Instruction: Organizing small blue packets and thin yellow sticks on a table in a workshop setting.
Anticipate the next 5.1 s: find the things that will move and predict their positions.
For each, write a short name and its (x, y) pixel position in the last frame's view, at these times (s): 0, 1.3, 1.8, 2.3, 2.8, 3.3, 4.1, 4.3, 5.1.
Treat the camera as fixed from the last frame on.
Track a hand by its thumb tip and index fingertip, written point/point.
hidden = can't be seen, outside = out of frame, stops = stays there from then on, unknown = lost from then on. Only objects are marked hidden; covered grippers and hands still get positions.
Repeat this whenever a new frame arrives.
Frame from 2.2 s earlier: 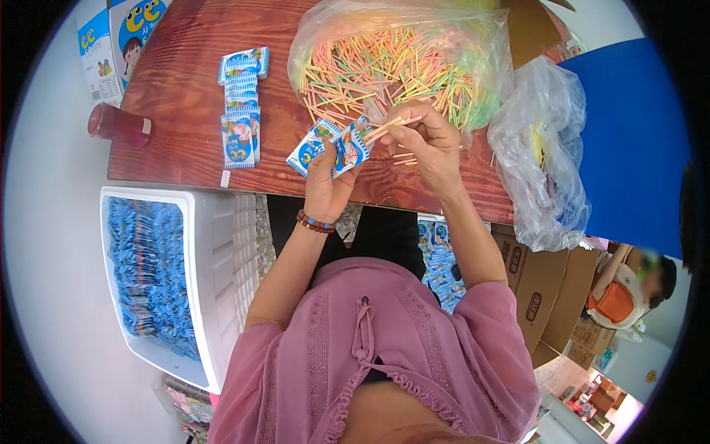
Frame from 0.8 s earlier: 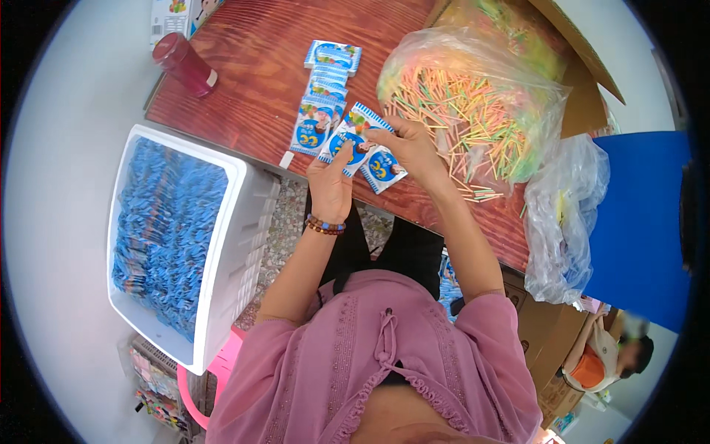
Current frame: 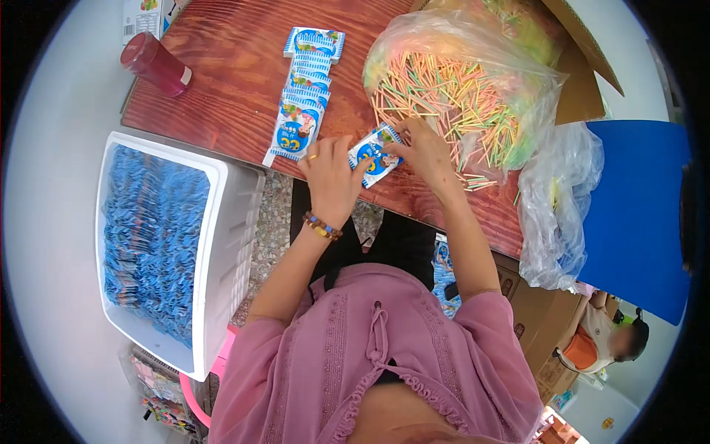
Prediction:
small blue candy packet: (375, 154) (384, 139) (398, 156) (401, 159) (398, 160) (393, 158) (383, 156) stops
left hand: (363, 160)/(349, 141) (370, 146)/(363, 141) (378, 152)/(380, 148) (382, 155)/(383, 149) (375, 148)/(379, 147) (367, 148)/(374, 149) (356, 149)/(366, 152) stops
right hand: (391, 145)/(402, 130) (407, 134)/(405, 130) (411, 152)/(411, 153) (412, 158)/(411, 158) (422, 157)/(418, 156) (430, 167)/(426, 164) (471, 131)/(467, 112) (470, 128)/(467, 111) (485, 110)/(492, 97)

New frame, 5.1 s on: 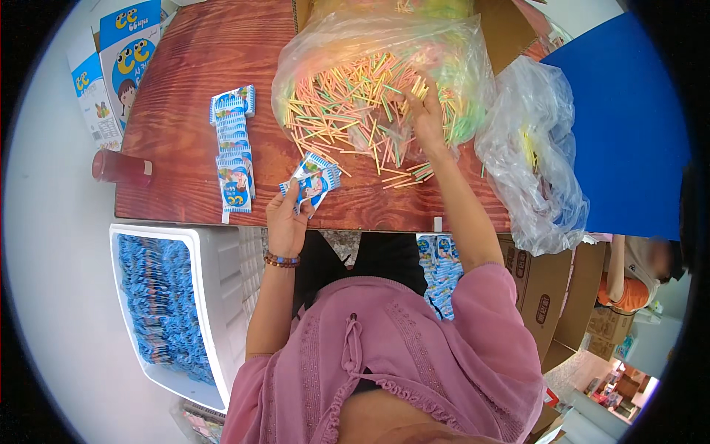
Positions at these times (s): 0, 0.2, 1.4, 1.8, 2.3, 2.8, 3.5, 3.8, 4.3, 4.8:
small blue candy packet: (312, 184) (310, 184) (310, 185) (323, 173) (310, 170) (315, 171) stops
bunch of thin yellow and pastel sticks: (418, 88) (393, 101) (414, 104) (419, 105) (358, 133) (353, 139) (334, 144) stops
left hand: (293, 184)/(300, 184) (292, 183)/(300, 183) (291, 184)/(298, 183) (300, 172)/(310, 169) (290, 171)/(305, 170) (293, 169)/(305, 164) (292, 165)/(302, 155) (291, 165)/(303, 154) (290, 169)/(302, 157) (293, 171)/(307, 156)
right hand: (409, 94)/(413, 78) (395, 107)/(395, 92) (410, 108)/(408, 103) (416, 102)/(418, 97) (362, 126)/(360, 116) (350, 126)/(345, 116) (343, 152)/(332, 131) (383, 161)/(376, 144) (397, 184)/(391, 166) (381, 146)/(380, 141)

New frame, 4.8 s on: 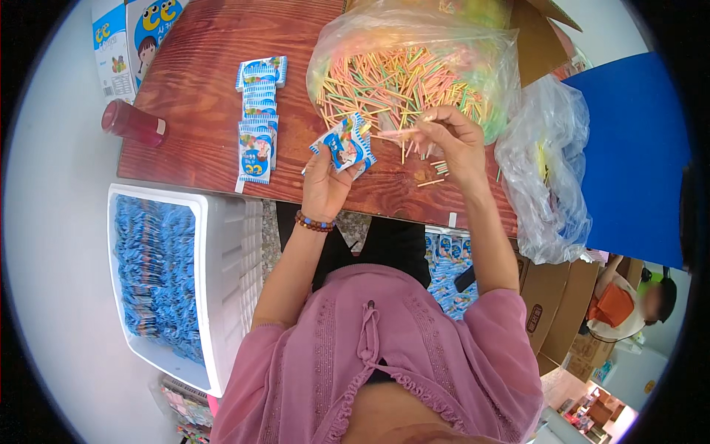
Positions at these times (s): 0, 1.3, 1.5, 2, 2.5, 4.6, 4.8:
small blue candy packet: (343, 144) (340, 148) (343, 145) (320, 142) (299, 154) (257, 162) (257, 162)
small blue candy packet: (357, 159) (357, 159) (357, 159) (357, 159) (357, 159) (369, 176) (373, 176)
few thin candy sticks: (401, 132) (371, 144) hidden hidden hidden hidden hidden
left hand: (321, 146)/(336, 134) (322, 147)/(338, 136) (321, 145)/(337, 133) (300, 145)/(317, 129) (305, 162)/(304, 149) (364, 169)/(364, 165) (365, 168)/(368, 166)
right hand: (416, 134)/(414, 129) (390, 149)/(384, 144) (374, 137)/(363, 131) (354, 143)/(348, 124) (311, 140)/(307, 142) (394, 175)/(394, 176) (398, 174)/(395, 174)

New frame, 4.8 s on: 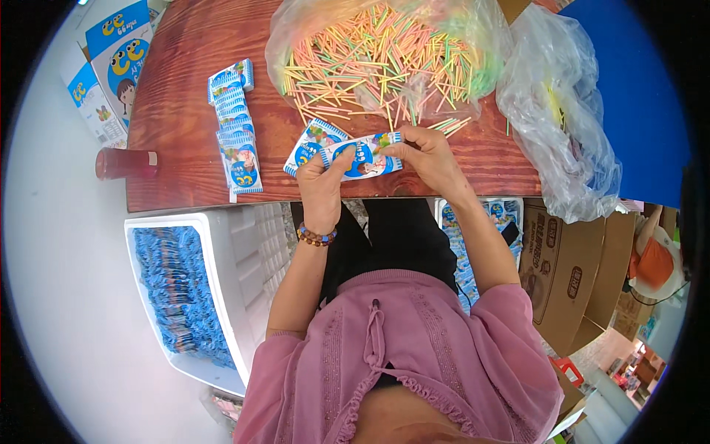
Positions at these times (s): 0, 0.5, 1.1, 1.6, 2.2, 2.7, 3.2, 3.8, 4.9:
small blue candy packet: (363, 157) (348, 153) (361, 170) (366, 173) (366, 172) (367, 170) (360, 165) (343, 143) (311, 138)
bunch of thin yellow and pastel sticks: hidden hidden hidden hidden (412, 31) (388, 68) (412, 64) (374, 106) hidden
left hand: (347, 151)/(350, 148) (325, 143)/(334, 142) (337, 156)/(349, 157) (343, 160)/(350, 156) (344, 160)/(351, 156) (344, 159)/(351, 154) (333, 154)/(345, 152) (309, 142)/(322, 131) (277, 149)/(291, 131)
right hand: (386, 149)/(384, 149) (394, 146)/(388, 136) (414, 60)/(408, 46) (409, 50)/(397, 42) (407, 40)/(402, 30) (382, 73)/(382, 67) (406, 59)/(396, 56) (380, 97)/(368, 89) (310, 142)/(303, 132)

